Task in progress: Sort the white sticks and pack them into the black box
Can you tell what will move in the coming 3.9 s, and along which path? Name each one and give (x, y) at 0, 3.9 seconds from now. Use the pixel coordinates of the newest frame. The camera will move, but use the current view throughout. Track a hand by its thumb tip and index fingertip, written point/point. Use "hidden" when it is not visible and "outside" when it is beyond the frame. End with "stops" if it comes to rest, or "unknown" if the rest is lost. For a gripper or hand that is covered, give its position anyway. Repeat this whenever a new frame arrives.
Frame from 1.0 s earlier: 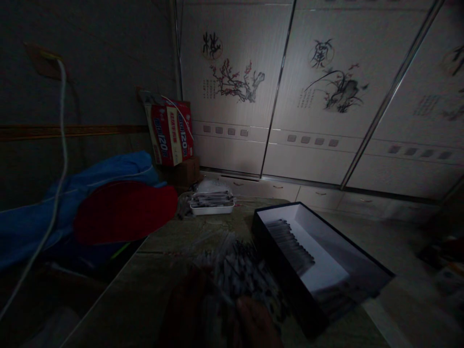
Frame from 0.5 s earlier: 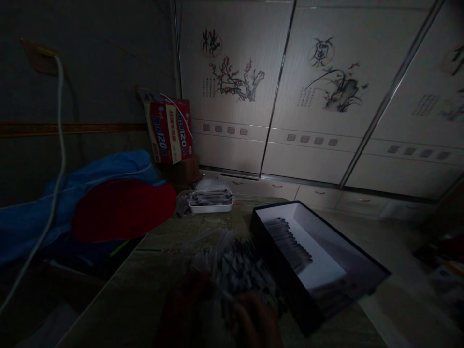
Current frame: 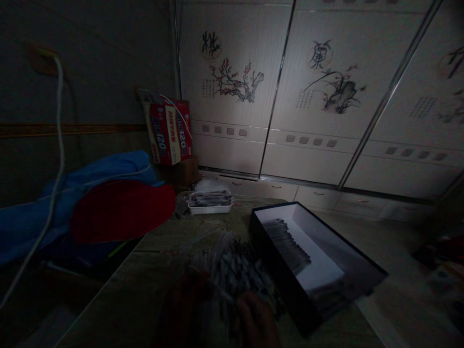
left hand: (206, 273)/(207, 286) (186, 265)/(187, 271)
right hand: (239, 302)/(234, 316) (255, 287)/(251, 292)

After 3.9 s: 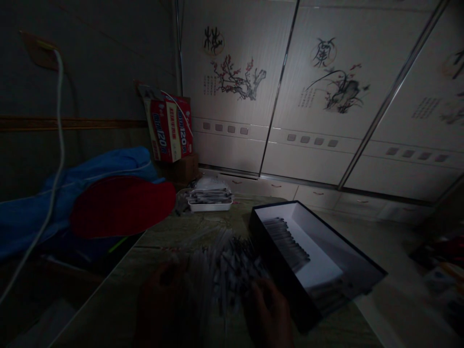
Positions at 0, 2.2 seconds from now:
right hand: (254, 284)/(250, 289) (296, 280)/(292, 278)

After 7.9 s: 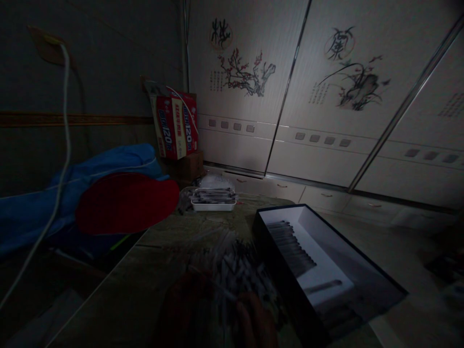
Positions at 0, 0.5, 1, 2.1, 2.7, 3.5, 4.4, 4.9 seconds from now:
right hand: (239, 303)/(232, 312) (238, 311)/(234, 298) (240, 310)/(229, 316) (249, 298)/(245, 309) (239, 312)/(235, 321) (264, 294)/(255, 286) (307, 297)/(294, 292) unknown

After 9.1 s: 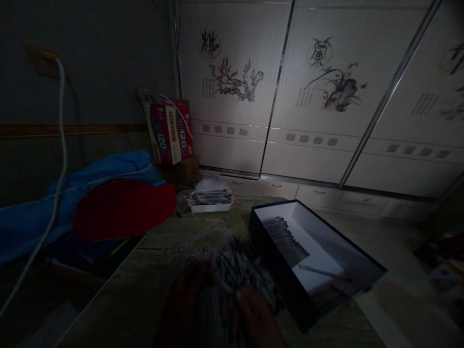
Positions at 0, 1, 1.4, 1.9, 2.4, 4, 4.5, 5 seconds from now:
white stick with dark tip: (225, 286) (228, 288) (229, 286) (229, 285) (228, 285) (218, 272) hidden hidden
left hand: (204, 267)/(209, 269) (209, 268)/(213, 274) (213, 267)/(214, 277) (213, 267)/(215, 277) (213, 268)/(216, 276) (199, 264)/(201, 265) (208, 270)/(211, 278) (180, 258)/(184, 260)
right hand: (238, 290)/(234, 314) (241, 297)/(236, 303) (240, 302)/(236, 303) (240, 300)/(238, 297) (242, 299)/(238, 295) (258, 284)/(255, 280) (242, 305)/(238, 298) (247, 292)/(242, 297)

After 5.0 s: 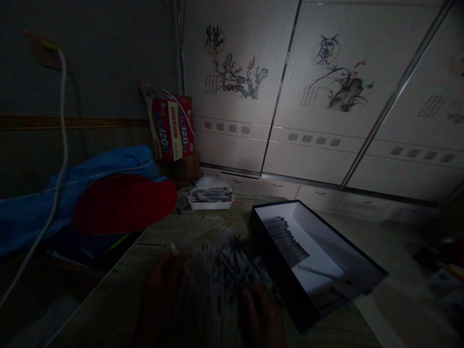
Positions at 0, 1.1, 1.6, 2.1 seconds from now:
left hand: (179, 255)/(183, 257) (192, 264)/(195, 262) stops
right hand: (246, 292)/(241, 296) (310, 269)/(299, 268) (310, 268)/(297, 260) (307, 267)/(296, 264)

